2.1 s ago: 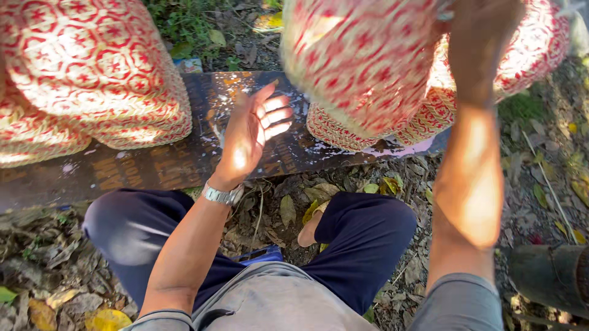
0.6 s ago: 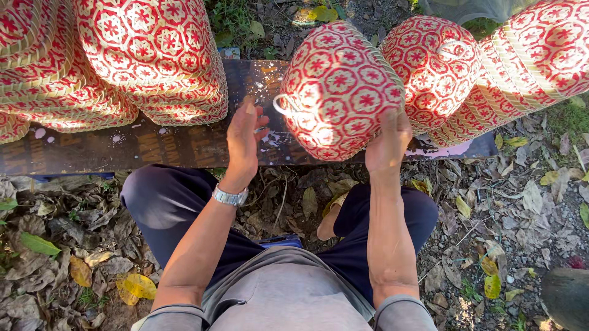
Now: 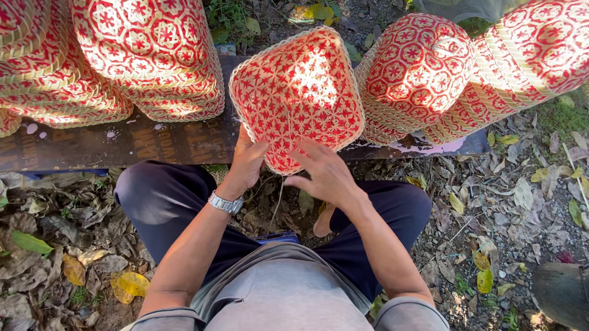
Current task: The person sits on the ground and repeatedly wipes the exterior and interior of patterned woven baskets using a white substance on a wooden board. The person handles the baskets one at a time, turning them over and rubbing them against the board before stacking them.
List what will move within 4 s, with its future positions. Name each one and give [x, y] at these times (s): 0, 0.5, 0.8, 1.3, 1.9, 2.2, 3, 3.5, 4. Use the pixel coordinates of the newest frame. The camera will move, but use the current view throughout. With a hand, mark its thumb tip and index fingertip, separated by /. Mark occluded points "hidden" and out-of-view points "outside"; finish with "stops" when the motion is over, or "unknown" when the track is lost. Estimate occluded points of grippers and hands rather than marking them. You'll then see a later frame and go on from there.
red patterned woven basket: [297, 97] [312, 100] [309, 109] [309, 102] [311, 87] [311, 102] [317, 106] [293, 94] [310, 95]
left hand: [268, 139]/[259, 109] [276, 152]/[258, 114] [274, 150]/[259, 115] [274, 137]/[261, 109] [259, 125]/[256, 104] [252, 110]/[254, 83] [268, 123]/[258, 94] [241, 113]/[246, 96] [264, 124]/[283, 117]
right hand: [292, 174]/[296, 152] [304, 110]/[289, 86] [323, 98]/[313, 78] [312, 117]/[304, 96] [360, 113]/[363, 92] [367, 105]/[395, 74] [327, 108]/[327, 90] [399, 107]/[393, 97] [349, 108]/[344, 105]

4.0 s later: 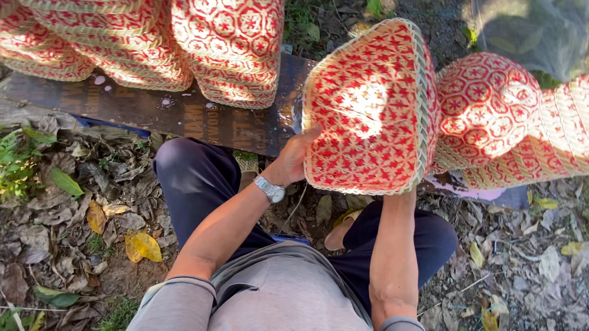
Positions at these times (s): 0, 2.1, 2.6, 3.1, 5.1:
red patterned woven basket: [370, 109] hidden hidden outside outside
red patterned woven basket: [486, 103] [486, 103] [486, 103] [486, 103] [472, 84]
left hand: [320, 124]/[337, 123] [311, 145]/[306, 134] [311, 147]/[308, 134] [309, 143]/[309, 126] [394, 88]/[411, 80]

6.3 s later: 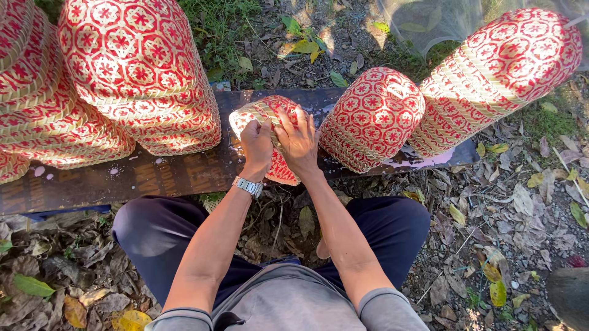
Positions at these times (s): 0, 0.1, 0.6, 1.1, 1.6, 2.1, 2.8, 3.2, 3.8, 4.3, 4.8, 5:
red patterned woven basket: [287, 129] [286, 130] [300, 118] [298, 109] [454, 34] [396, 85] [393, 93] stops
red patterned woven basket: [261, 136] [261, 137] [268, 144] [239, 133] [262, 143] [267, 125] [289, 125] [308, 114] [307, 104] [279, 114] [282, 117] [298, 122]
left hand: [268, 122]/[264, 136] [267, 121]/[262, 135] [256, 130]/[255, 144] [218, 133]/[226, 136] [225, 136]/[236, 128] [207, 117]/[206, 95] [224, 114]/[235, 99] [270, 131]/[257, 112] [251, 133]/[241, 113] [255, 162]/[232, 134] [258, 161]/[232, 134] [265, 165]/[239, 135]
right hand: [277, 139]/[279, 129] [276, 137]/[276, 124] [301, 117]/[310, 102] [335, 106]/[344, 83] [446, 36]/[457, 22] [381, 139]/[381, 122] [354, 121]/[336, 114] [354, 123]/[347, 116] [308, 153]/[321, 138] [304, 150]/[300, 130] [302, 113]/[290, 98] [292, 123]/[280, 110]

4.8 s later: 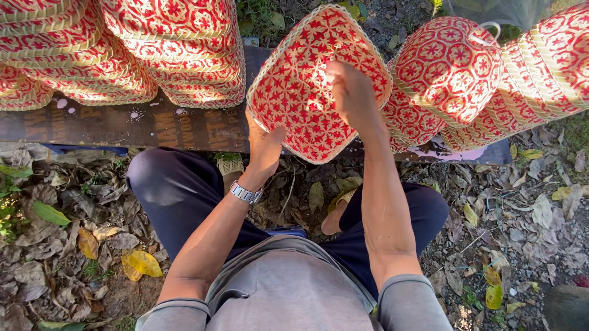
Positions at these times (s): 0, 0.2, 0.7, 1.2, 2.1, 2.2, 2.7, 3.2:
red patterned woven basket: [318, 83] [334, 90] [333, 86] [331, 76] [327, 104] [316, 104] [313, 94] [321, 100]
left hand: [285, 125]/[262, 93] [292, 131]/[270, 94] [290, 136]/[272, 104] [281, 123]/[262, 98] [280, 131]/[259, 89] [279, 136]/[257, 93] [268, 128]/[267, 108] [276, 139]/[266, 109]
right hand: [340, 81]/[330, 63] [327, 91]/[317, 75] [314, 107]/[302, 83] [382, 86]/[416, 48] [315, 110]/[308, 89] [303, 111]/[293, 88] [380, 80]/[384, 62] [309, 105]/[307, 88]

